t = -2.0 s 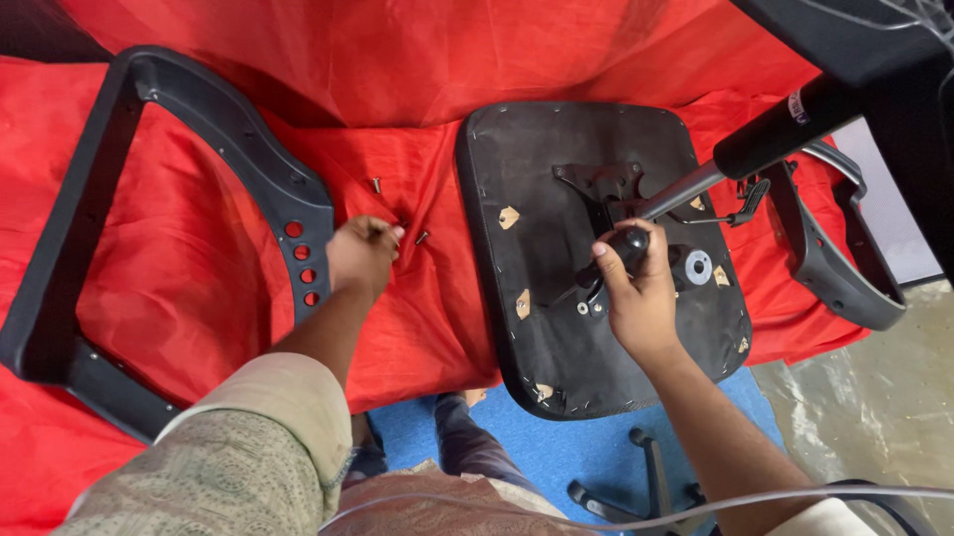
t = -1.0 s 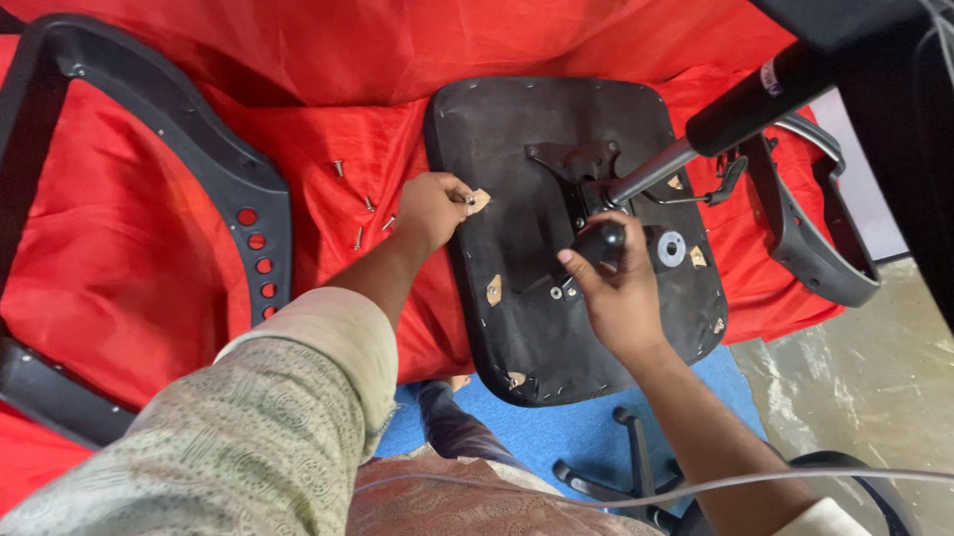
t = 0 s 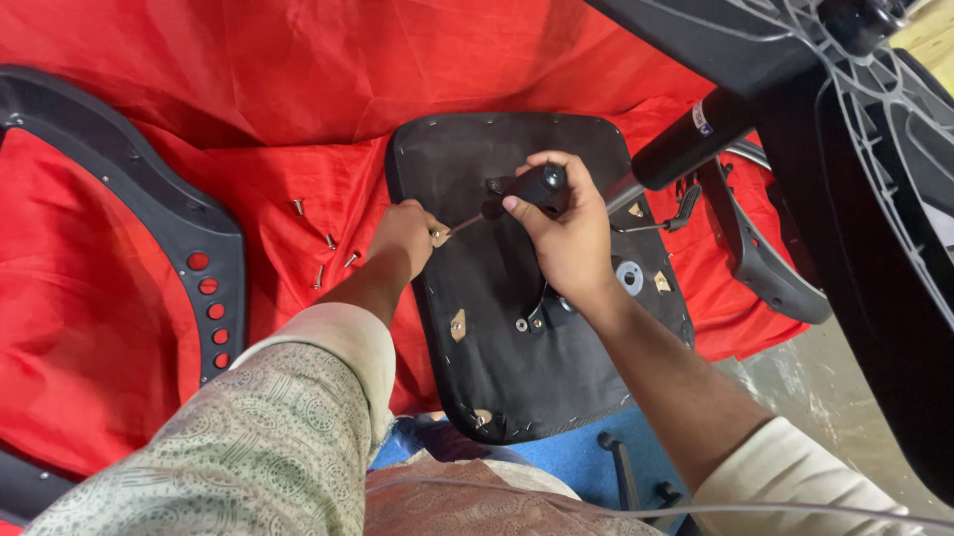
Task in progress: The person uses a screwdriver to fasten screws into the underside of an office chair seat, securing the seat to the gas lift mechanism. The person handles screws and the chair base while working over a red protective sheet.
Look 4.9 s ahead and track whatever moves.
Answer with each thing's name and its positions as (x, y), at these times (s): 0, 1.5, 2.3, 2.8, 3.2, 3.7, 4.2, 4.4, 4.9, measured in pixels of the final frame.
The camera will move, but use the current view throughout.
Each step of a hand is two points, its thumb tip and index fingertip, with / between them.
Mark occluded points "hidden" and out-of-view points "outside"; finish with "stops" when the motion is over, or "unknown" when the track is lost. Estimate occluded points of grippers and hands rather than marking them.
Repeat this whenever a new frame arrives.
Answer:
black-handled screwdriver: (502, 203) (483, 199) (479, 198) (476, 202) (470, 195) (477, 200) (472, 198) (476, 201) (496, 201)
left hand: (431, 231)/(440, 230) (443, 237)/(437, 230) (434, 253)/(440, 235) (434, 278)/(453, 240) (428, 282)/(441, 240) (431, 294)/(434, 242) (440, 293)/(433, 240) (430, 302)/(439, 240) (429, 272)/(441, 235)
right hand: (510, 203)/(530, 165) (477, 198)/(500, 158) (488, 190)/(493, 150) (471, 195)/(483, 167) (465, 192)/(475, 168) (483, 172)/(495, 153) (477, 181)/(486, 147) (483, 186)/(494, 160) (504, 184)/(519, 161)

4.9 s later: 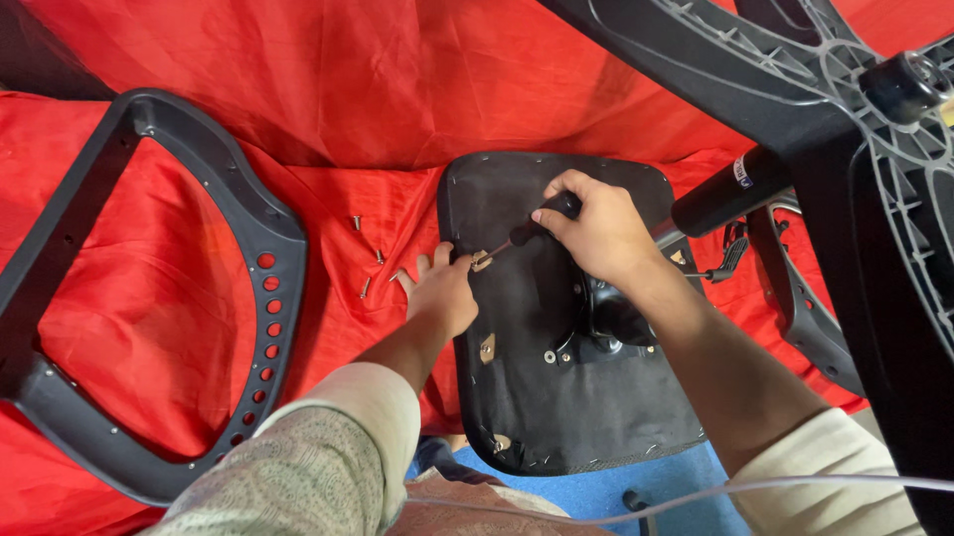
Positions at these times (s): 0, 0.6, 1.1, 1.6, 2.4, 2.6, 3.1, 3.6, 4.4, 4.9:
black-handled screwdriver: (526, 231) (533, 236) (519, 234) (516, 233) (505, 236) (504, 235) (496, 231) (496, 226) (493, 229) (502, 231)
left hand: (458, 295)/(471, 260) (476, 257)/(459, 245) (463, 266)/(464, 264) (453, 290)/(474, 264) (466, 306)/(475, 251) (463, 301)/(476, 249) (458, 303)/(476, 261) (457, 302)/(476, 252) (458, 312)/(473, 256) (462, 293)/(483, 255)
right hand: (535, 215)/(551, 195) (541, 225)/(553, 215) (528, 223)/(535, 207) (528, 231)/(533, 211) (510, 233)/(513, 209) (513, 236)/(507, 203) (493, 214)/(525, 204) (491, 225)/(513, 205) (494, 227)/(497, 200) (503, 223)/(509, 195)

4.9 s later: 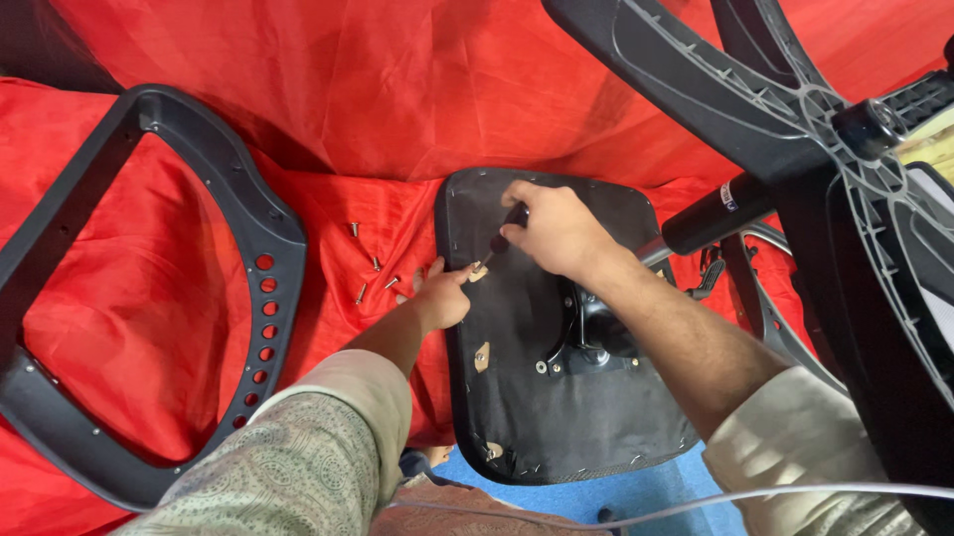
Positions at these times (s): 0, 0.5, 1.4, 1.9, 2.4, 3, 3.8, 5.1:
left hand: (458, 299)/(480, 263) (454, 308)/(474, 270) (456, 306)/(469, 268) (488, 262)/(485, 246) (493, 259)/(491, 242) (505, 262)/(505, 248) (500, 259)/(494, 248) (500, 257)/(496, 245)
right hand: (506, 231)/(512, 204) (504, 232)/(512, 196) (490, 228)/(512, 213) (488, 222)/(516, 209) (491, 211)/(509, 199) (487, 224)/(513, 206) (489, 229)/(522, 206) (493, 236)/(489, 197)

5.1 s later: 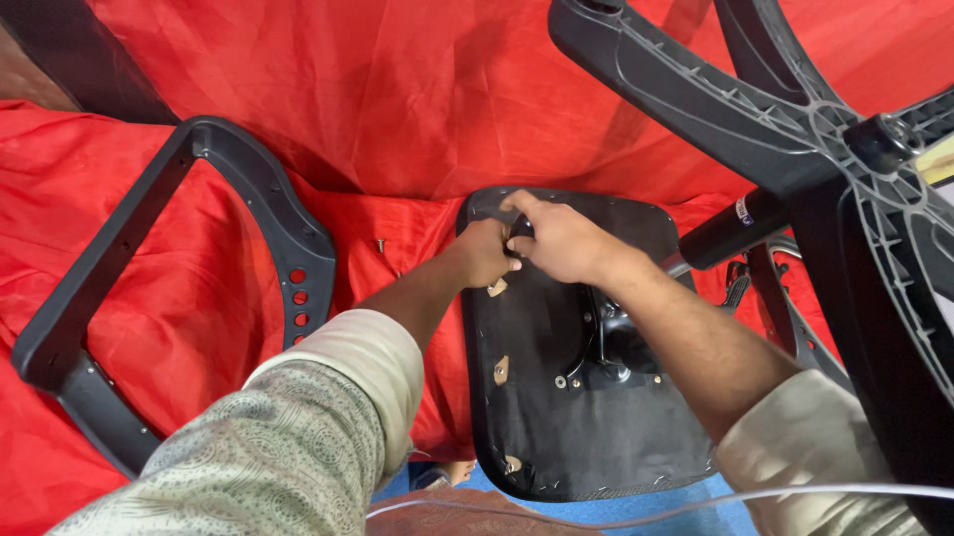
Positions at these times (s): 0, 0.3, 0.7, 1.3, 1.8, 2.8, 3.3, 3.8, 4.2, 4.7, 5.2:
right hand: (506, 240)/(504, 206) (503, 235)/(532, 217) (506, 243)/(512, 225) (511, 238)/(511, 210) (497, 234)/(511, 200) (496, 230)/(526, 232) (496, 235)/(520, 228) (504, 244)/(514, 222) (502, 236)/(524, 215) (502, 231)/(533, 234) (496, 238)/(525, 227)

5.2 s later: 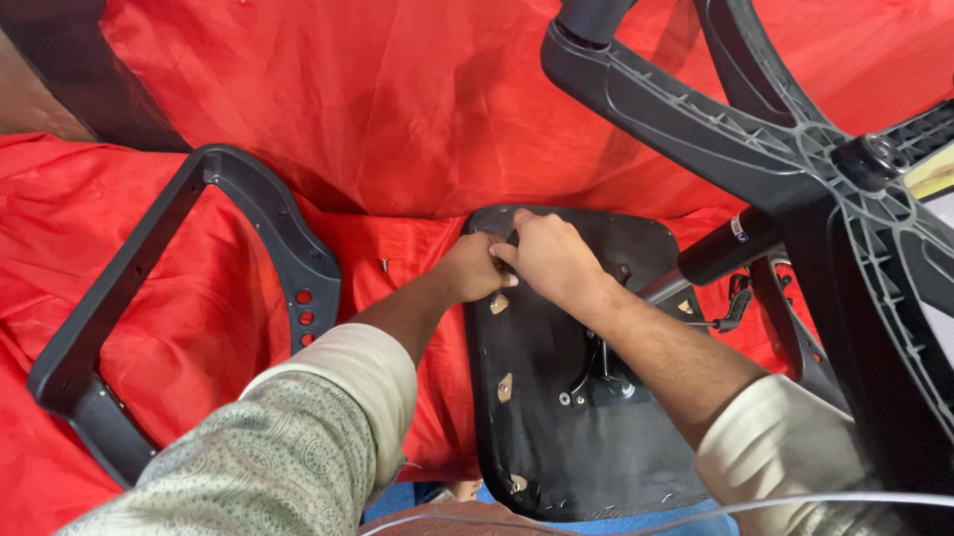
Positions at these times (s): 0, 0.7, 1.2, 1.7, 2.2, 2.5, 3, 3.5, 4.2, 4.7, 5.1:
right hand: (494, 249)/(523, 238) (495, 242)/(526, 231) (496, 248)/(511, 228) (501, 245)/(503, 225) (501, 245)/(498, 204) (499, 248)/(519, 240) (500, 248)/(509, 226) (508, 251)/(503, 231) (498, 255)/(503, 232) (499, 247)/(497, 221) (489, 247)/(520, 230)

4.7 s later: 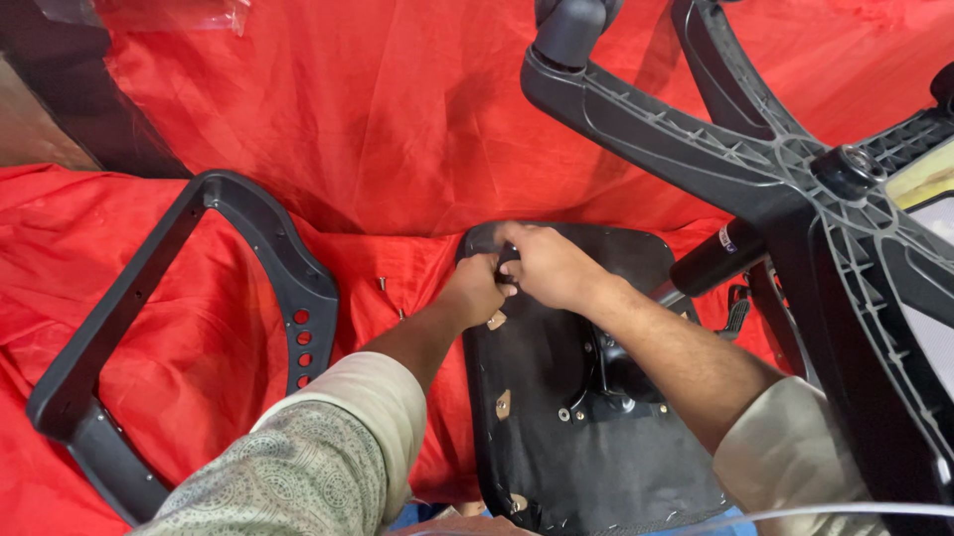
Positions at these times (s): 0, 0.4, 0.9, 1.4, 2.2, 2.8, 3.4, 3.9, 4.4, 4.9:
black-handled screwdriver: (505, 268) (503, 275) (504, 275) (507, 271) (510, 271) (508, 265) (516, 257) (516, 255) (514, 261) (526, 261)
left hand: (511, 289)/(506, 280) (515, 288)/(504, 291) (519, 299)/(513, 292) (514, 294)/(516, 280) (520, 297)/(514, 282) (517, 290)/(512, 272) (518, 286)/(516, 269) (518, 283)/(524, 269) (520, 284)/(519, 279) (520, 289)/(518, 280)
right hand: (501, 265)/(499, 239) (492, 266)/(522, 248) (490, 259)/(520, 253) (507, 270)/(505, 244) (501, 267)/(526, 250) (499, 262)/(521, 241) (506, 258)/(509, 248) (518, 258)/(516, 239) (503, 261)/(501, 218) (515, 265)/(528, 243)

